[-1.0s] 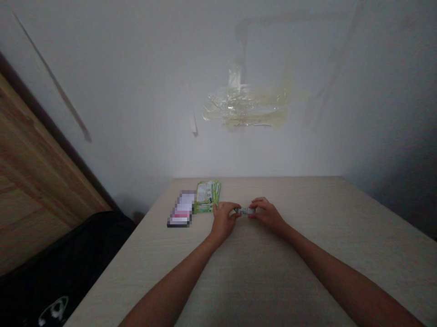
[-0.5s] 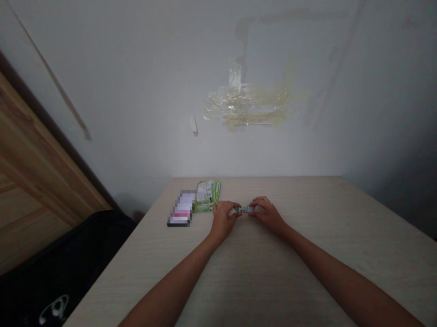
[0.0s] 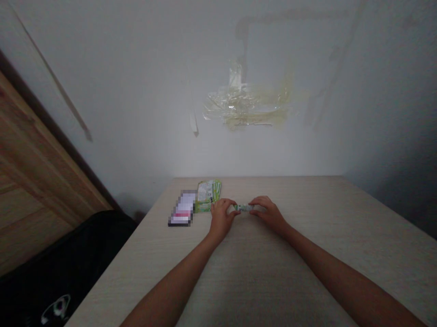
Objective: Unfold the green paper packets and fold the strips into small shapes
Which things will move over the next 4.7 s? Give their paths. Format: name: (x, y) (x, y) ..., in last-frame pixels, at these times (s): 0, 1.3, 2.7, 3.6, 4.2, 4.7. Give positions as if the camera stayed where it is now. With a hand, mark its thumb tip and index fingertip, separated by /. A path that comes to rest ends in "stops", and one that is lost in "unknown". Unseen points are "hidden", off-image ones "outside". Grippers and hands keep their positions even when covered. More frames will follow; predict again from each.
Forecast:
small folded green paper strip: (242, 208) (245, 209) (267, 195) (268, 195) (273, 196) (273, 196)
left hand: (238, 212)/(237, 206) (241, 215)/(240, 203) (238, 212)/(239, 203) (238, 212)/(240, 205) (228, 207)/(224, 197) (225, 206)/(223, 201)
right hand: (251, 212)/(249, 205) (251, 210)/(249, 211) (269, 199)/(266, 198) (272, 199)/(269, 198) (260, 206)/(255, 203) (254, 211)/(249, 207)

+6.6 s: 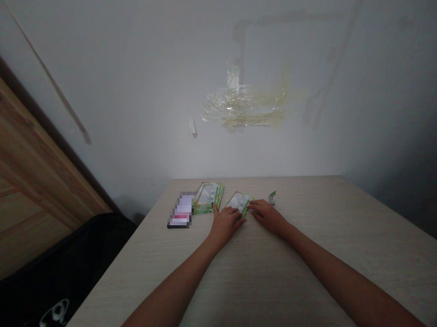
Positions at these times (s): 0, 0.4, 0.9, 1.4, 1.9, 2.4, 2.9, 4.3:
green and white printed paper sheet: (237, 204) (242, 208) (239, 208) (239, 208) (239, 208) (244, 211) stops
left hand: (244, 220)/(244, 217) (244, 225)/(247, 220) (244, 225)/(246, 216) (244, 223)/(245, 217) (243, 218)/(242, 220) (242, 218)/(243, 202) (241, 218)/(242, 217) (244, 221)/(247, 218)
right hand: (254, 212)/(247, 208) (253, 214)/(248, 207) (250, 222)/(246, 208) (249, 225)/(245, 209) (250, 219)/(245, 213) (251, 212)/(248, 200) (250, 214)/(248, 215) (254, 210)/(248, 207)

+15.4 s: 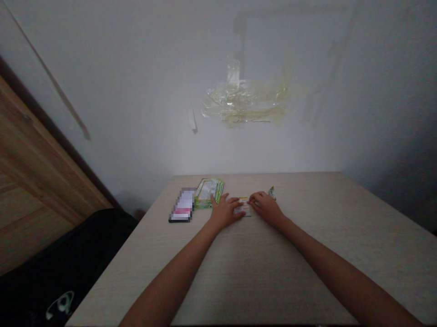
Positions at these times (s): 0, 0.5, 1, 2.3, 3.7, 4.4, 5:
right hand: (252, 202)/(251, 201) (252, 199)/(250, 196) (253, 202)/(248, 196) (255, 209)/(251, 210) (257, 210)/(252, 208) (255, 206)/(251, 206) (253, 202)/(249, 200)

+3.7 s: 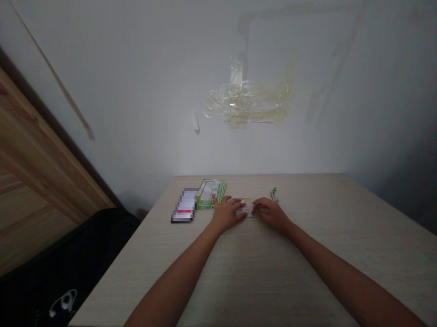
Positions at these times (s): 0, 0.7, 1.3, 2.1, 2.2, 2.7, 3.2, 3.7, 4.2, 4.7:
right hand: (259, 211)/(254, 210) (257, 207)/(253, 207) (256, 203)/(251, 201) (256, 202)/(252, 199) (255, 203)/(252, 201) (255, 206)/(253, 205) (258, 214)/(254, 213) (256, 216)/(255, 215) (255, 214)/(255, 211) (256, 208)/(255, 206)

